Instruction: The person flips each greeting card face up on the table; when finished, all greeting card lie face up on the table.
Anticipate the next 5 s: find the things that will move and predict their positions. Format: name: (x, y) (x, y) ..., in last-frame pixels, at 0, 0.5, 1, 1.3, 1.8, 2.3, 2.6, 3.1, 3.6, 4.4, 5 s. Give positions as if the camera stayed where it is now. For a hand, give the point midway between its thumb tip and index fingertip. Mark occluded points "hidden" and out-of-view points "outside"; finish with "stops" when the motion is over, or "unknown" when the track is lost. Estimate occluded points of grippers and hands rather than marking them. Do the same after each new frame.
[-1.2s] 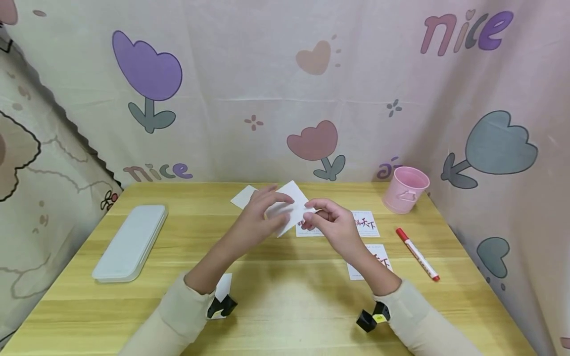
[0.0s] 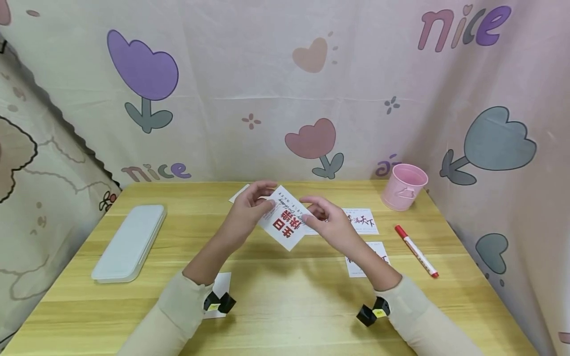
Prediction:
white birthday card with red block lettering: (285, 218) (290, 237) (291, 202) (300, 223) (311, 247) (314, 258) (319, 260) stops
left hand: (268, 193) (282, 202) (268, 197) (281, 213) (289, 238) (294, 249) (299, 251) (299, 250) (291, 231) (235, 194) (232, 191)
right hand: (295, 210) (295, 213) (311, 197) (310, 203) (320, 233) (326, 244) (329, 248) (328, 247) (317, 232) (262, 197) (258, 200)

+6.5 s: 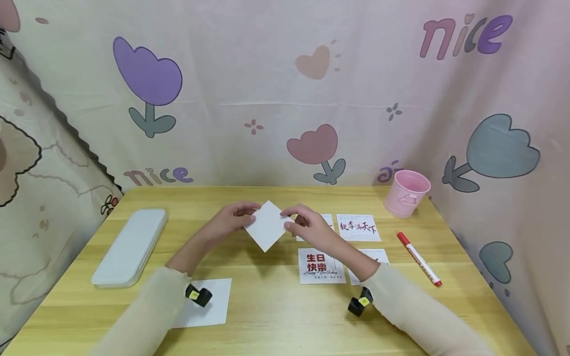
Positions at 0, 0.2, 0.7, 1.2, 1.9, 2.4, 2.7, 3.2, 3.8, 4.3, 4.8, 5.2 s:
dark floral greeting card with white back: (267, 225) (271, 229) (281, 221) (284, 211) (281, 238) (269, 230) stops
left hand: (252, 213) (256, 218) (263, 220) (263, 220) (267, 228) (253, 217) (252, 213) (253, 217) (244, 211) (208, 250) (185, 286) (178, 291)
right hand: (277, 220) (281, 227) (296, 218) (303, 209) (293, 220) (280, 213) (277, 215) (277, 218) (276, 198) (243, 252) (227, 283) (216, 290)

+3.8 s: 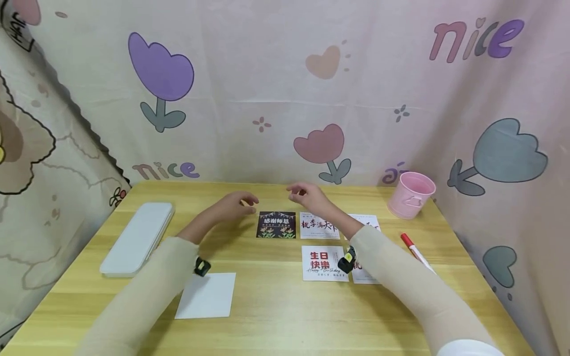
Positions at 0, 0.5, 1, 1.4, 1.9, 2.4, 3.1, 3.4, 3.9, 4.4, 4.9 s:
white greeting card with red calligraphy: (206, 296) (206, 296) (206, 296) (206, 296) (205, 297) (208, 298) (245, 272) (264, 261) (286, 245) (290, 240) (301, 237)
left hand: (250, 207) (214, 245) (192, 279) (184, 283) (187, 285) (190, 283) (221, 253) (241, 243) (262, 227) (275, 224) (292, 238)
right hand: (282, 195) (249, 247) (233, 277) (221, 284) (222, 286) (224, 285) (259, 258) (278, 245) (300, 233) stops

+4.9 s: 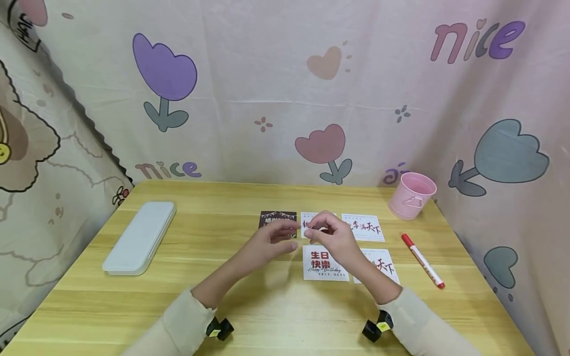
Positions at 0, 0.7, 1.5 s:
white greeting card with red calligraphy: (301, 235) (298, 237) (285, 251)
left hand: (293, 237) (276, 224) (262, 234)
right hand: (302, 233) (307, 222) (295, 239)

